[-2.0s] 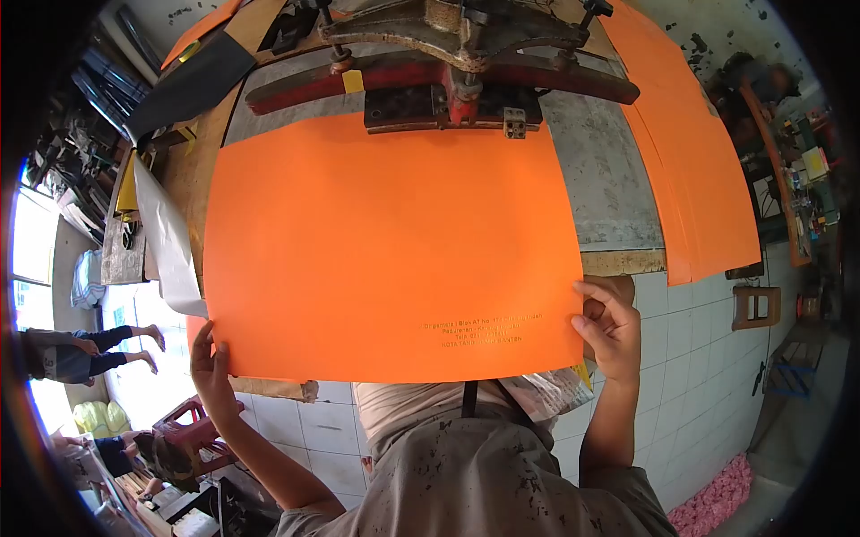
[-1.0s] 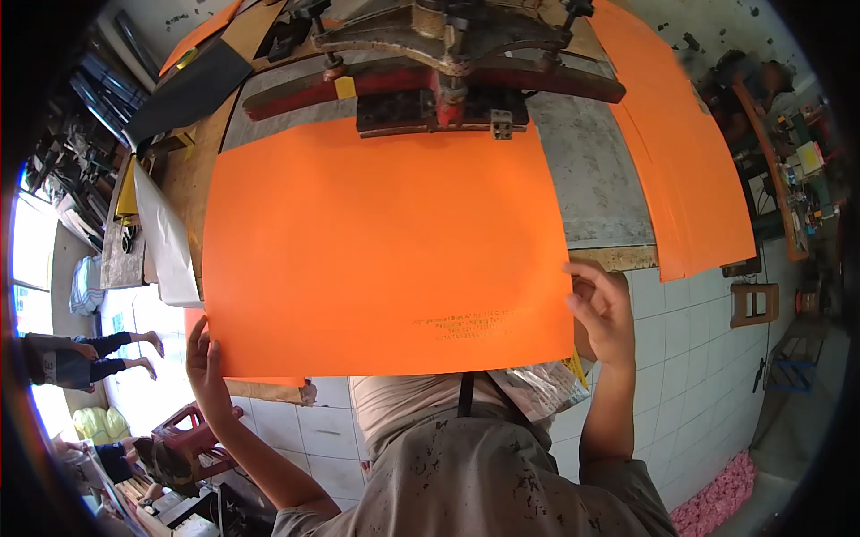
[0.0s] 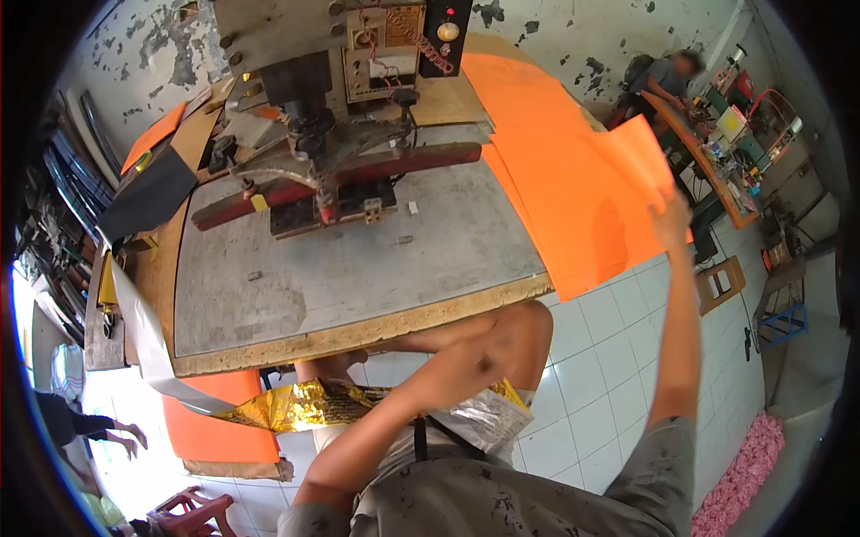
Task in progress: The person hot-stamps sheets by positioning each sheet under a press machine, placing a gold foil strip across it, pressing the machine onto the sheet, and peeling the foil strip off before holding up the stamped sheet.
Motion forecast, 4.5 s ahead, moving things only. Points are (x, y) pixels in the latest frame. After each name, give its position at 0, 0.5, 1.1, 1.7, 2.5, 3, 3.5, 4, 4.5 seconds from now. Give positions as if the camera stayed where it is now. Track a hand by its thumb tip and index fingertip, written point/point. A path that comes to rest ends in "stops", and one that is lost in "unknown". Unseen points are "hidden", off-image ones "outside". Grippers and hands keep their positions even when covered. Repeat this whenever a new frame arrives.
orange sheet with gold text: (605, 208) (581, 202) stops
orange sheet: (218, 423) (218, 423) (202, 423) (192, 424) (185, 431) hidden (279, 376) (301, 325) (270, 227)
left hand: (506, 368)/(506, 341) (252, 449)/(241, 445) (267, 426)/(253, 420) (264, 426)/(256, 421) (177, 460)/(172, 459) (283, 467)/(219, 477) (192, 397)/(182, 371) (195, 330)/(188, 304) (186, 223)/(185, 216)
right hand: (650, 206)/(661, 188) (605, 238)/(617, 220) (448, 326)/(466, 294) (448, 331)/(466, 297) (355, 395)/(348, 358) (170, 463)/(140, 436) (499, 292)/(501, 262) (456, 234)/(449, 218) (407, 161)/(397, 142)

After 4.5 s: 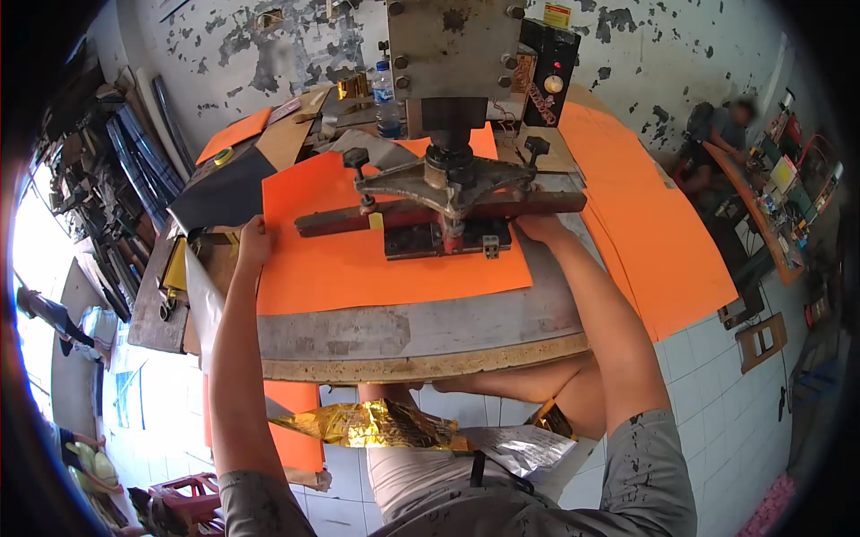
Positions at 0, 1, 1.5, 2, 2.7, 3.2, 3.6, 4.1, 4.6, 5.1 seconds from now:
left hand: (277, 227)/(276, 220) (273, 221)/(262, 207) (329, 316)/(327, 285) (332, 319)/(329, 288) (335, 319)/(333, 288) (333, 318)/(330, 289) (335, 318)/(332, 288) stops
right hand: (511, 204)/(502, 185) (512, 200)/(511, 192) (525, 300)/(520, 266) (524, 300)/(521, 268) (528, 299)/(524, 267) (527, 298)/(523, 267) (526, 297)/(522, 266) (525, 299)/(521, 267) (525, 296)/(522, 261) (528, 295)/(523, 259)

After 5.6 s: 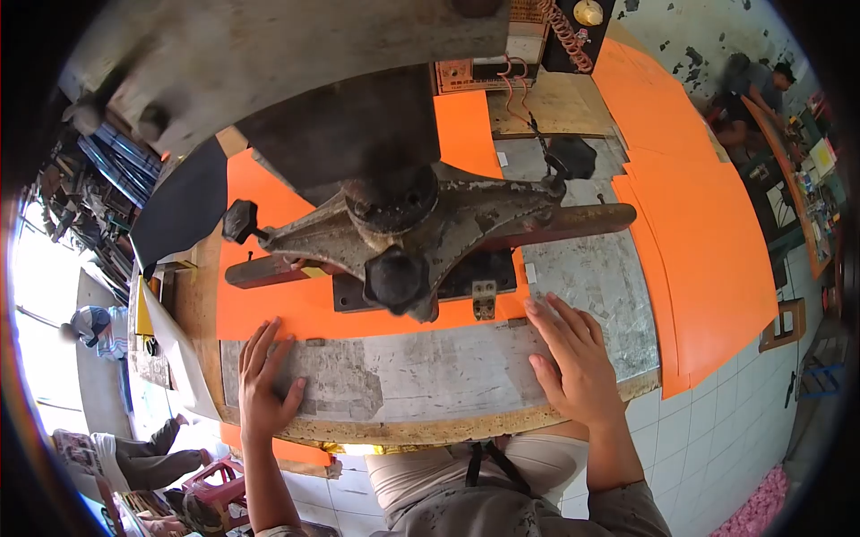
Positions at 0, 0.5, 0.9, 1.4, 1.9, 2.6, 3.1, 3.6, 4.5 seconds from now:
gold foil strip: (370, 448) (370, 448) (370, 448) (363, 442) (347, 488) (413, 401) (401, 401) (415, 318) (540, 255)
left hand: (299, 380)/(290, 340) (330, 401)/(317, 367) (330, 417)/(312, 380) (295, 438)/(294, 439) (270, 488)/(264, 473) (373, 530)/(354, 474) (203, 352)/(186, 326) (245, 335)/(236, 301) (232, 304)/(244, 269)
right hand: (536, 358)/(536, 308) (525, 376)/(516, 342) (549, 339)/(541, 311) (398, 428)/(395, 409) (423, 485)/(436, 467) (667, 507)/(684, 481) (709, 397)/(712, 400) (690, 264)/(699, 271) (690, 198)/(701, 210)

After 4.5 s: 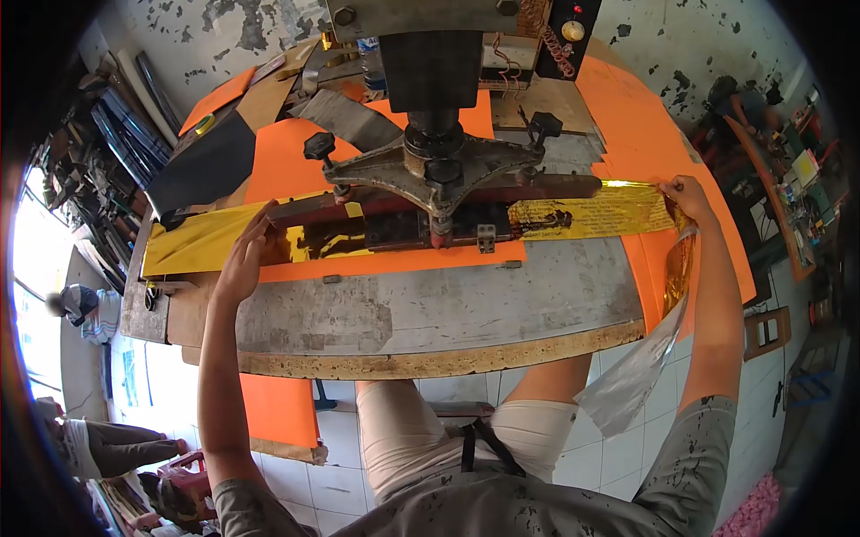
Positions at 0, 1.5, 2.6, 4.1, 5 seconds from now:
gold foil strip: (531, 219) (517, 220) (342, 240) (409, 348) (390, 386)
left hand: (259, 239)/(271, 213) (263, 235)/(279, 204) (337, 384)/(308, 350) (499, 451)/(494, 399) (488, 486)/(505, 448)
right hand: (660, 185)/(672, 196) (665, 181)/(670, 194) (535, 286)/(549, 252) (514, 469)/(527, 433) (542, 475)/(556, 388)

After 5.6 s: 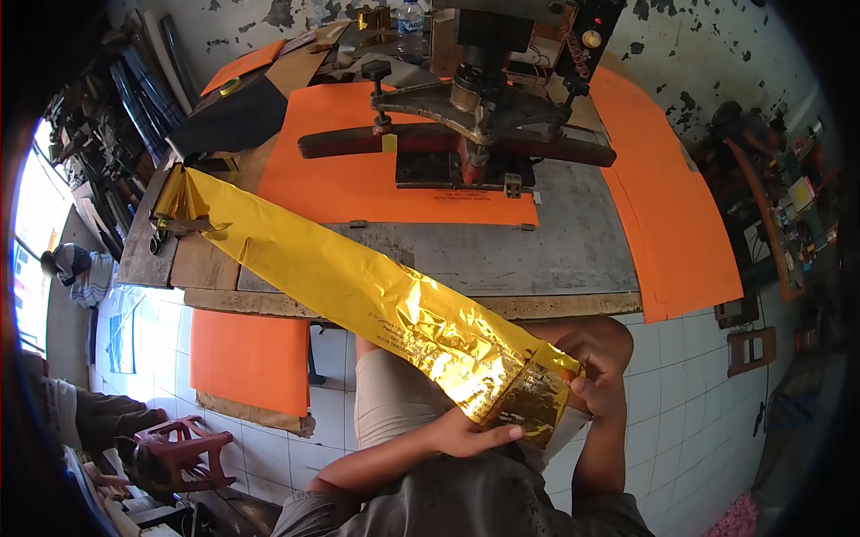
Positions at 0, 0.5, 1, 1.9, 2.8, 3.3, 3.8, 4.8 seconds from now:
left hand: (517, 434)/(532, 394) (517, 429)/(530, 393) (513, 424)/(523, 391) (502, 421)/(513, 391) (502, 421)/(513, 393) (502, 421)/(512, 392) (504, 421)/(512, 387) (533, 425)/(540, 385)
right hand: (571, 385)/(567, 375) (569, 366)/(573, 357) (614, 85)/(622, 79) (595, 42)/(599, 40) (594, 40)/(598, 38) (595, 41)/(599, 39) (614, 54)/(617, 54) (591, 391)/(599, 384)

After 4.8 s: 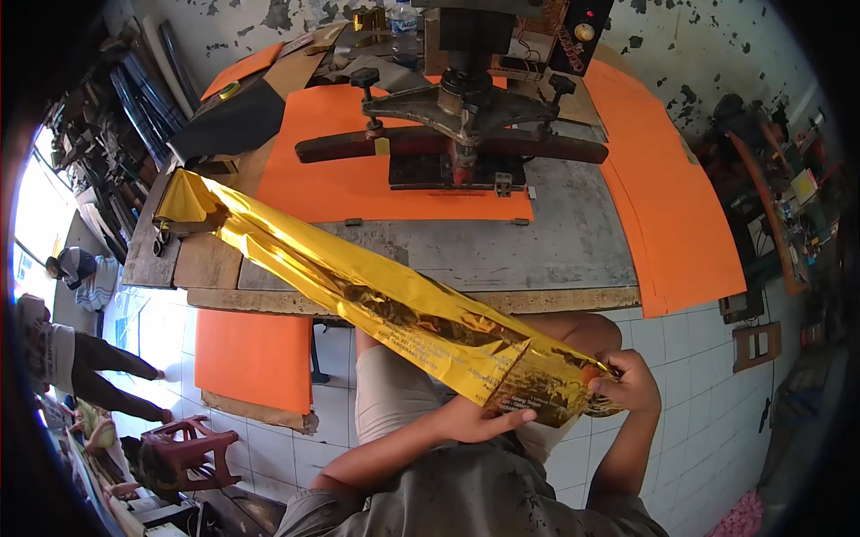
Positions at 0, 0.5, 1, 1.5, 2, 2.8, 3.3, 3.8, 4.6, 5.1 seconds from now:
gold foil strip: (403, 315) (400, 323) (415, 321) (390, 287) (474, 352) (385, 266) (381, 264) (388, 252) stops
left hand: (526, 421)/(534, 381) (478, 438)/(483, 381) (419, 441)/(426, 435) (520, 335)/(508, 322) (457, 327)/(444, 320) (463, 241)/(457, 235) (456, 230)/(454, 227) (464, 225)/(462, 220) (466, 225)/(463, 216) (463, 228)/(461, 223)
right hand: (586, 387)/(595, 380) (586, 404)/(593, 398) (596, 383)/(599, 378) (595, 372)/(599, 359) (620, 350)/(622, 353) (562, 169)/(572, 164) (551, 150)/(542, 141) (550, 142)/(552, 144) (544, 145)/(560, 143) (545, 147)/(561, 145)

